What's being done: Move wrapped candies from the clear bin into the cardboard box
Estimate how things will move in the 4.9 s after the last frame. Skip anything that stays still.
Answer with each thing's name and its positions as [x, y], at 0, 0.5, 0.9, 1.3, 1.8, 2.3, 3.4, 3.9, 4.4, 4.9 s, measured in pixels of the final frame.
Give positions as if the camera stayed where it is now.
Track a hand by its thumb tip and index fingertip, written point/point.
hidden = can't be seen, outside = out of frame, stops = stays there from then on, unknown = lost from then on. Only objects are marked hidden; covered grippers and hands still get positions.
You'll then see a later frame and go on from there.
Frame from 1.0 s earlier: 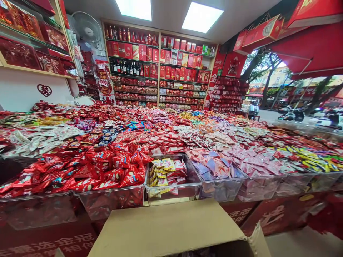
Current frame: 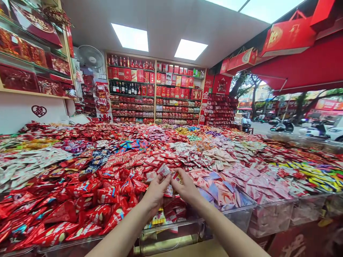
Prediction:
small bunch of wrapped candies: [164, 176] [164, 185] [156, 176] [157, 177] [159, 181] [157, 183] [164, 182] hidden hidden hidden
red and white wrapped candy: hidden [179, 170] [184, 210] hidden hidden hidden hidden hidden hidden hidden
yellow and white wrapped candy: hidden hidden hidden hidden hidden [175, 182] [170, 192] [168, 208] hidden hidden
left hand: [174, 175]/[172, 174] [169, 180]/[165, 175] [157, 173]/[150, 170] [160, 174]/[153, 169] [162, 178]/[158, 169] [160, 177]/[153, 169] [171, 183]/[164, 175] [162, 181]/[158, 173] [162, 181]/[160, 174] [158, 181]/[156, 172]
right hand: [171, 179]/[170, 173] [182, 172]/[183, 173] [184, 197]/[177, 199] unknown

